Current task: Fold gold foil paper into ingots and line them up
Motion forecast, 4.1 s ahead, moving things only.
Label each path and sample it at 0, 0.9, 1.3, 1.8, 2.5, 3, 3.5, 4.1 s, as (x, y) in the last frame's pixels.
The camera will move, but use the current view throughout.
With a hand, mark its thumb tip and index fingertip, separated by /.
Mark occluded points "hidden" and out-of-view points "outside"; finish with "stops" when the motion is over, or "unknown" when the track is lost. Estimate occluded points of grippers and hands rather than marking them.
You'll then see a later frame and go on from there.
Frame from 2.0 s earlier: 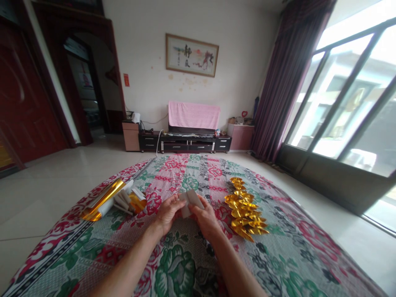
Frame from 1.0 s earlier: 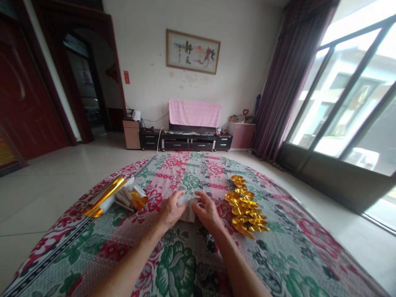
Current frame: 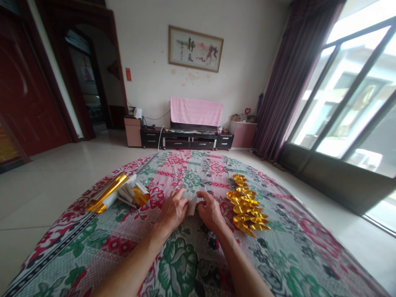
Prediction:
left hand: (187, 202)/(189, 205) (190, 207)/(192, 209) (188, 207)/(190, 206) (186, 207)/(190, 207) (183, 205)/(187, 205) (183, 209)/(188, 210) stops
right hand: (202, 205)/(196, 194) (202, 204)/(198, 195) (195, 204)/(194, 196) (193, 208)/(188, 204) (190, 209)/(187, 208) (191, 209)/(188, 208) (191, 208)/(190, 206) (193, 204)/(191, 203)

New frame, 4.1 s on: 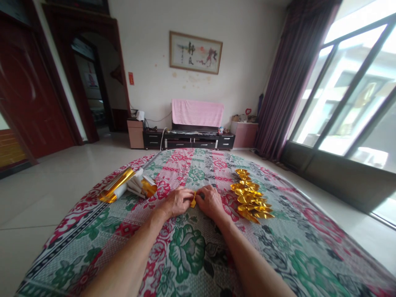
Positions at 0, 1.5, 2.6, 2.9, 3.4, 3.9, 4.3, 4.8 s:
gold foil paper sheet with white backing: (194, 200) (191, 202) (194, 199) (193, 200) (198, 196) stops
left hand: (190, 200)/(197, 201) (189, 198)/(195, 200) (190, 201)/(193, 200) (190, 201)/(194, 200) (193, 198)/(197, 199) (195, 195)/(200, 199) stops
right hand: (198, 195)/(197, 195) (195, 201)/(193, 197) (200, 196)/(199, 194) (199, 194)/(197, 194) (204, 190)/(200, 191) stops

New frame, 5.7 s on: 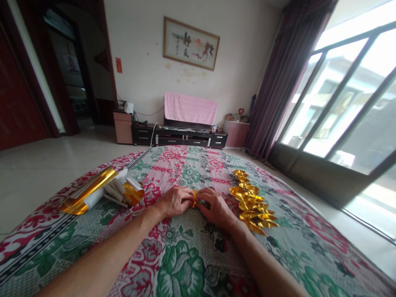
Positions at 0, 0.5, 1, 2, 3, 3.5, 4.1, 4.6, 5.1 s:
left hand: (191, 201)/(197, 206) (192, 202)/(198, 206) (191, 201)/(196, 206) (192, 202)/(197, 204) (188, 201)/(197, 202) (187, 201)/(198, 200) (185, 202)/(188, 204) (185, 202)/(190, 205) (183, 204)/(191, 208)
right hand: (201, 205)/(195, 204) (200, 204)/(193, 204) (199, 205)/(194, 207) (196, 199)/(194, 204) stops

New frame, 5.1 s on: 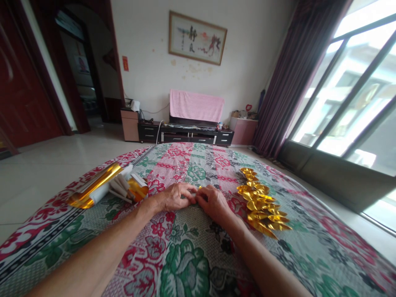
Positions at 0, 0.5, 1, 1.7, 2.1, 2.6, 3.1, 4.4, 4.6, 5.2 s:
gold foil paper sheet with white backing: (198, 192) (195, 196) (196, 196) (196, 194) (197, 197) (198, 195) (198, 193) (196, 195) (197, 196) (194, 200)
left hand: (187, 201)/(196, 206) (189, 203)/(196, 208) (189, 204)/(195, 207) (190, 204)/(196, 208) (190, 203)/(197, 207) (194, 202)/(196, 202) (186, 194)/(194, 196) (191, 193)/(195, 196) (192, 194)/(195, 198) (191, 197)/(194, 203)
right hand: (199, 197)/(198, 200) (199, 196)/(197, 200) (199, 195)/(197, 199) (198, 198)/(197, 199) (203, 194)/(198, 198) (204, 192)/(199, 190) (207, 195)/(202, 189) (204, 197)/(200, 192) (206, 200)/(199, 193) (203, 207)/(194, 205)

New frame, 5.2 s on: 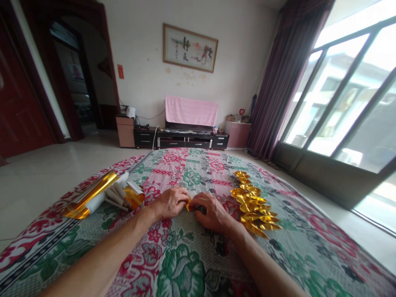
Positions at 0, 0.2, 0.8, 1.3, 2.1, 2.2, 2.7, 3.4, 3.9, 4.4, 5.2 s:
right hand: (198, 211)/(189, 210) (195, 208)/(189, 210) (195, 205)/(192, 208) (196, 211)/(192, 210) (200, 209)/(193, 210) (200, 209)/(193, 210) (201, 209)/(194, 211) (202, 208)/(195, 211) (203, 208)/(195, 212) (204, 206)/(194, 208) (203, 210)/(192, 211)

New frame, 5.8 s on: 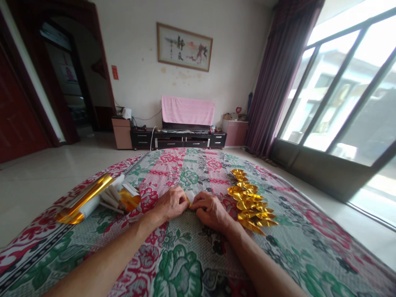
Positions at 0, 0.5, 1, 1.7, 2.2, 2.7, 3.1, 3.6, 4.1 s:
left hand: (186, 202)/(184, 205) (186, 202)/(184, 204) (187, 202)/(184, 203) (186, 201)/(190, 202) (186, 201)/(191, 203) (182, 197)/(189, 199) (185, 203)/(191, 197) (185, 201)/(190, 196) (180, 196)/(187, 195)

